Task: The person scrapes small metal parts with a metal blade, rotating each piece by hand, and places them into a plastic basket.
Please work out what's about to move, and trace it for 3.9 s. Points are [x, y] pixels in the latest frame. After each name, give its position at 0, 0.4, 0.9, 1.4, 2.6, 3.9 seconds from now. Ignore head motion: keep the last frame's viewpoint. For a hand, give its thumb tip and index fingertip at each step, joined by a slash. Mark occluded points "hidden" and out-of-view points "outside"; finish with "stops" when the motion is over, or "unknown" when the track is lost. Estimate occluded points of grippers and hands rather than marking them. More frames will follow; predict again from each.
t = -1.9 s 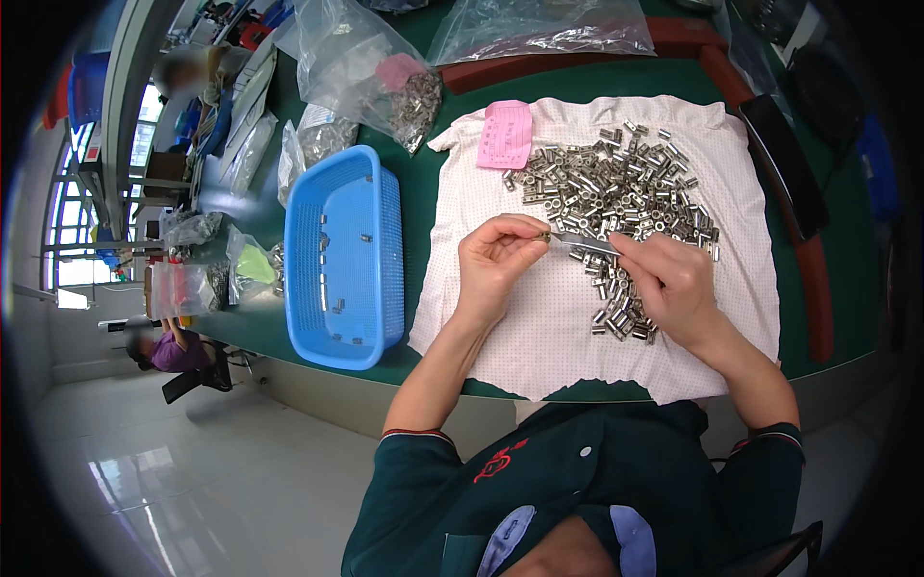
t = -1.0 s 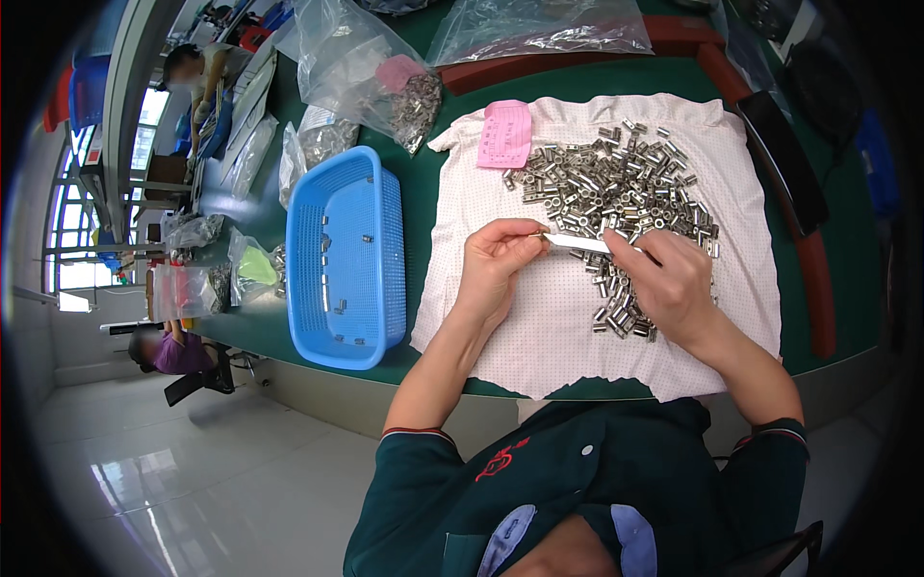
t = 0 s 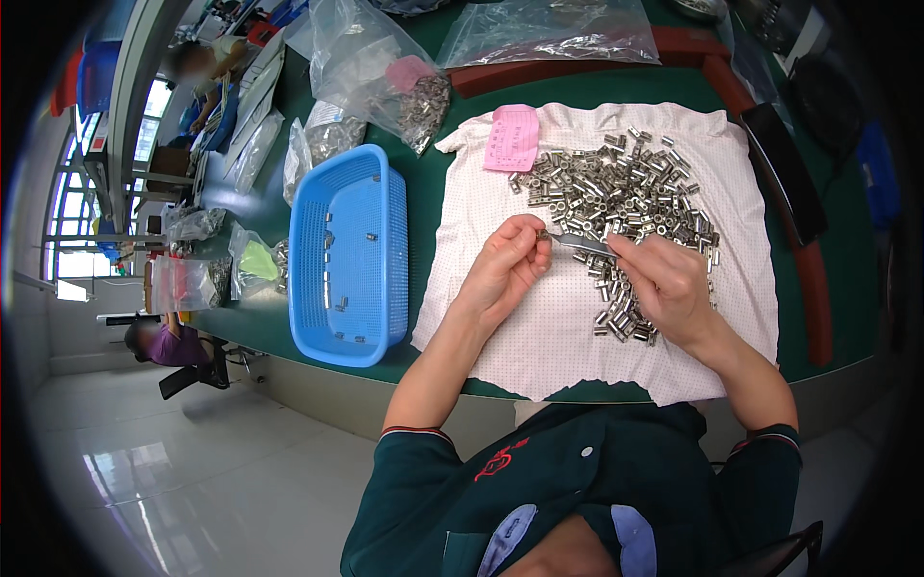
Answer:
left hand: [525, 229]/[538, 224] [542, 243]/[547, 227] [539, 239]/[547, 233] [539, 240]/[543, 228] [534, 233]/[547, 236] [525, 218]/[520, 262]

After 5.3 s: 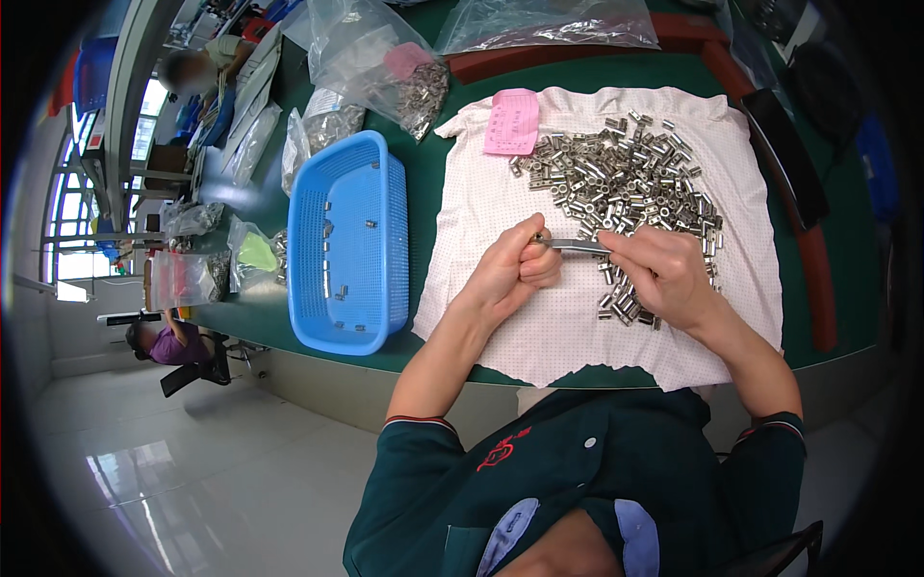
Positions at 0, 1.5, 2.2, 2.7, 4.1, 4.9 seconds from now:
flat metal blade: [580, 245] [605, 211] [596, 224] [591, 232] [609, 209] [627, 209]
small metal sleeve: [536, 238] [538, 222] [541, 219] [541, 225] [481, 189] [489, 197]
left hand: [541, 213]/[516, 256] [523, 206]/[542, 235] [538, 226]/[536, 213] [547, 235]/[536, 215] [490, 193]/[482, 188] [474, 189]/[484, 185]
right hand: [615, 259]/[605, 239] [638, 228]/[631, 203] [632, 238]/[622, 216] [629, 245]/[618, 225] [640, 226]/[633, 202] [655, 223]/[645, 201]

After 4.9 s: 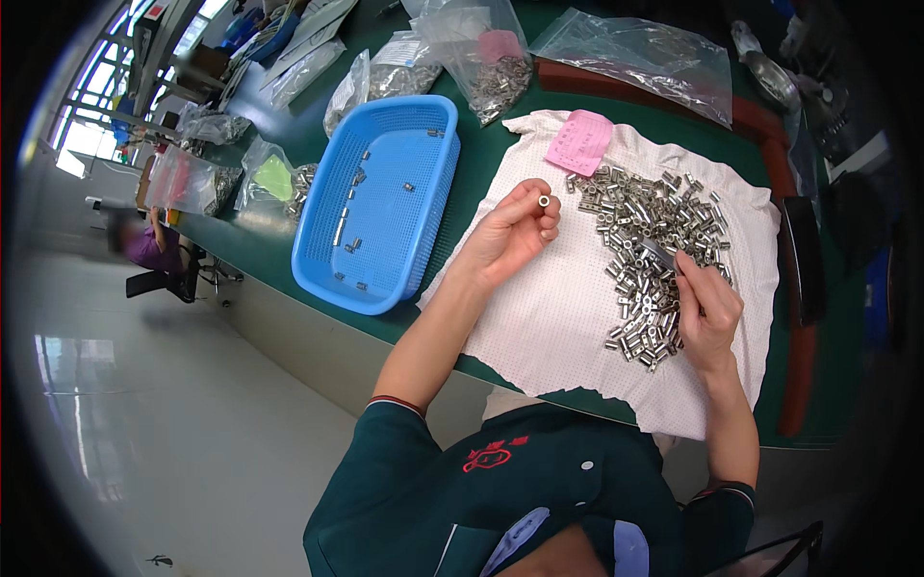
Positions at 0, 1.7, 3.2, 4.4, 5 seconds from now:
left hand: [532, 188]/[541, 188] [541, 187]/[541, 196] [524, 178]/[546, 179] [434, 157]/[456, 140] [556, 207]/[562, 189]

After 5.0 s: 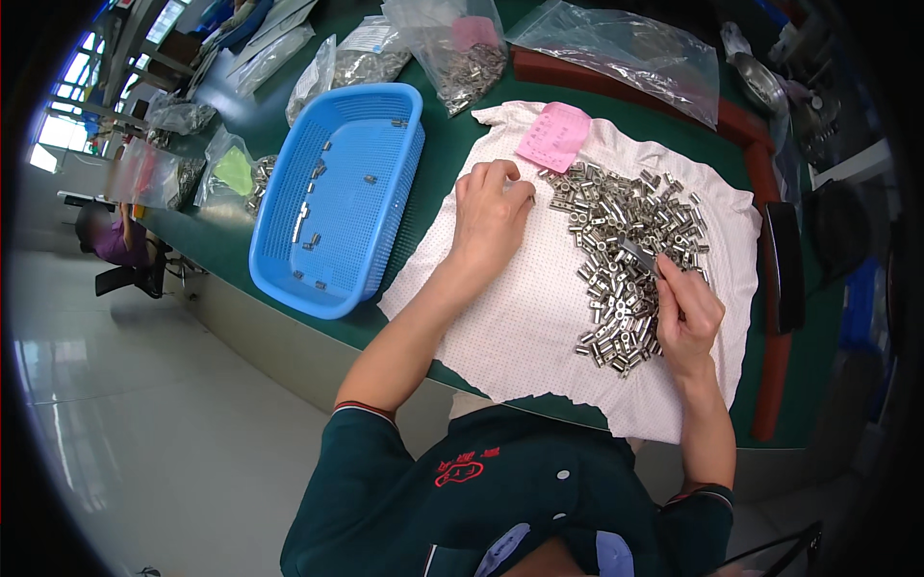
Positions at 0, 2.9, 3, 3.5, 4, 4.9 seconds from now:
small metal sleeve: hidden [517, 194] [523, 205] [532, 209] [536, 213] [521, 206]
left hand: [526, 204]/[533, 186] [504, 181]/[525, 194] [513, 189]/[532, 198] [521, 201]/[539, 211] [521, 200]/[537, 215] [512, 188]/[524, 221]

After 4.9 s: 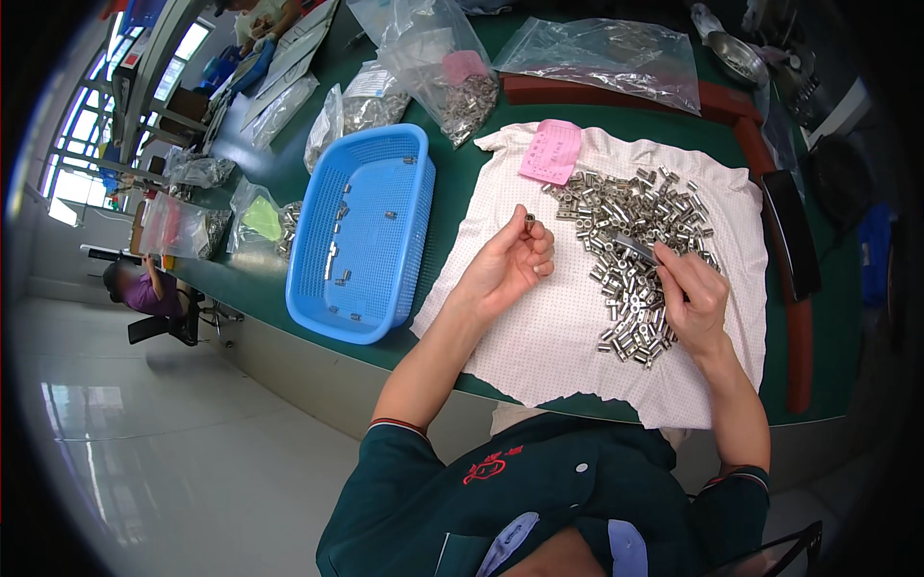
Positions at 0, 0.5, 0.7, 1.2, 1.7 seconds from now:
small metal sleeve: [528, 221] [559, 242] [553, 245] [562, 249] [561, 245]
left hand: [518, 206]/[533, 233] [563, 246]/[563, 232] [568, 252]/[563, 242] [572, 258]/[567, 247] [573, 258]/[569, 243]

